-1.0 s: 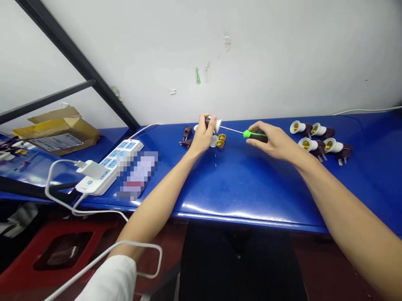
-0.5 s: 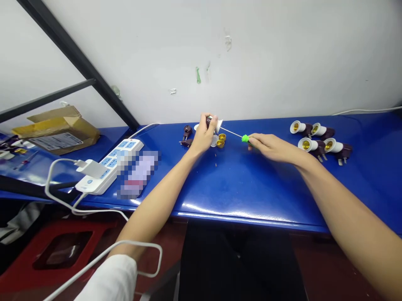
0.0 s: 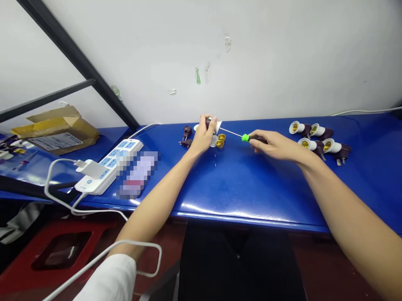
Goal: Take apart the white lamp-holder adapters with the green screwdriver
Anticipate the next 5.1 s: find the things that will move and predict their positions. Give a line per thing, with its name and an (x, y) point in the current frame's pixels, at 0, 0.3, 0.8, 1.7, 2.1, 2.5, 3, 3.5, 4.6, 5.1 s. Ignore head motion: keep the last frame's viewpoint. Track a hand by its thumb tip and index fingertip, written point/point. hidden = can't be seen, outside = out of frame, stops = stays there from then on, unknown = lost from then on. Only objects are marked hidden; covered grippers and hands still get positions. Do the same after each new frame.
green and black screwdriver: (244, 138) (243, 136) (243, 135) (243, 134) (244, 135) (243, 134) (243, 136) (243, 136) (239, 135) (237, 134)
white and maroon lamp-holder adapter: (213, 124) (212, 124) (211, 124) (211, 123) (211, 124) (210, 124) (210, 124) (211, 124) (205, 122) (205, 123)
left hand: (217, 117)/(214, 122) (214, 116)/(212, 121) (215, 114)/(211, 120) (215, 114)/(211, 119) (215, 115)/(212, 120) (214, 115)/(212, 120) (213, 116)/(212, 121) (214, 113)/(211, 120) (202, 108)/(205, 120) (203, 107)/(207, 119)
right hand: (248, 142)/(246, 144) (247, 140)/(244, 143) (248, 139)/(245, 139) (247, 142)/(244, 136) (246, 141)/(244, 140) (248, 139)/(245, 138) (249, 140)/(245, 139) (246, 141)/(242, 137) (243, 141)/(236, 134) (242, 139)/(233, 133)

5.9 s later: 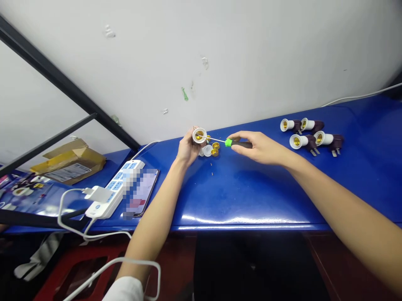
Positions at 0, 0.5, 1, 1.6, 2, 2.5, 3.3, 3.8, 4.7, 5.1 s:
green and black screwdriver: (228, 142) (229, 143) (235, 147) (236, 146) (238, 144) (231, 145) (231, 145) (231, 145) (231, 143) (233, 146)
left hand: (194, 124)/(199, 133) (197, 123)/(198, 132) (205, 127)/(203, 132) (208, 131)/(206, 134) (194, 125)/(197, 133) (197, 126)/(200, 134) (197, 127)/(201, 135) (199, 127)/(201, 136) (200, 125)/(201, 133) (204, 128)/(203, 133)
right hand: (232, 148)/(225, 143) (232, 149)/(229, 147) (236, 154)/(232, 149) (237, 153)/(232, 148) (236, 149)/(233, 146) (231, 148)/(226, 146) (231, 148)/(226, 145) (231, 148)/(226, 145) (232, 146)/(230, 150) (235, 150)/(233, 149)

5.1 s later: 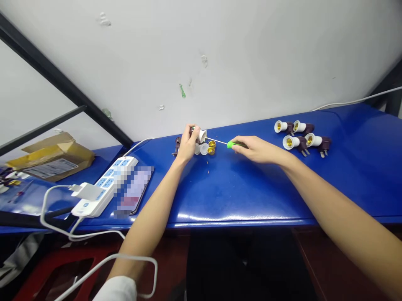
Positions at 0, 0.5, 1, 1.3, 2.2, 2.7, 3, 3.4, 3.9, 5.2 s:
green and black screwdriver: (230, 145) (235, 147) (235, 146) (237, 142) (238, 155) (234, 152) (234, 153) (236, 150) (238, 129) (228, 139)
white and maroon lamp-holder adapter: (199, 135) (203, 136) (201, 136) (196, 136) (192, 132) (192, 133) (193, 132) (193, 132) (191, 133) (199, 135)
left hand: (201, 126)/(200, 131) (206, 130)/(204, 132) (205, 129)/(203, 132) (195, 122)/(197, 132) (189, 119)/(190, 130) (190, 118)/(191, 130) (190, 118)/(191, 130) (189, 117)/(192, 130) (188, 118)/(190, 130) (196, 122)/(199, 132)
right hand: (231, 149)/(230, 148) (231, 154)/(228, 146) (232, 154)/(230, 148) (232, 149)/(230, 147) (237, 160)/(233, 156) (235, 158)/(231, 154) (234, 158)/(231, 155) (235, 157)/(232, 154) (237, 134)/(235, 131) (232, 143)/(228, 142)

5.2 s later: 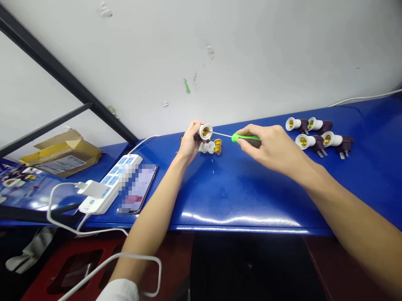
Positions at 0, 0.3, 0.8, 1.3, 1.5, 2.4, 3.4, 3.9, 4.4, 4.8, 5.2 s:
right hand: (240, 141)/(235, 140) (240, 142)/(235, 140) (239, 141)/(233, 142) (233, 148)/(245, 158) (234, 145)/(244, 157) (241, 142)/(236, 141) (240, 144)/(238, 146) (239, 143)/(238, 144) (242, 139)/(240, 146) (243, 139)/(237, 143) (241, 142)/(238, 145)

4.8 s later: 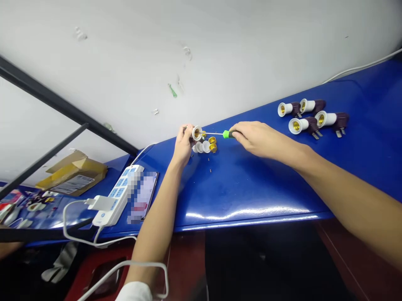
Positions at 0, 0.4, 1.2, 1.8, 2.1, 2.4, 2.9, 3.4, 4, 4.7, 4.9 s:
right hand: (233, 134)/(229, 139) (231, 137)/(230, 140) (233, 137)/(231, 139) (234, 140)/(230, 138) (236, 140)/(228, 135) (232, 136)/(230, 138) (233, 140)/(231, 139) (232, 139)/(228, 136) (233, 140)/(230, 138) (233, 138)/(229, 139) (232, 143)/(228, 138)

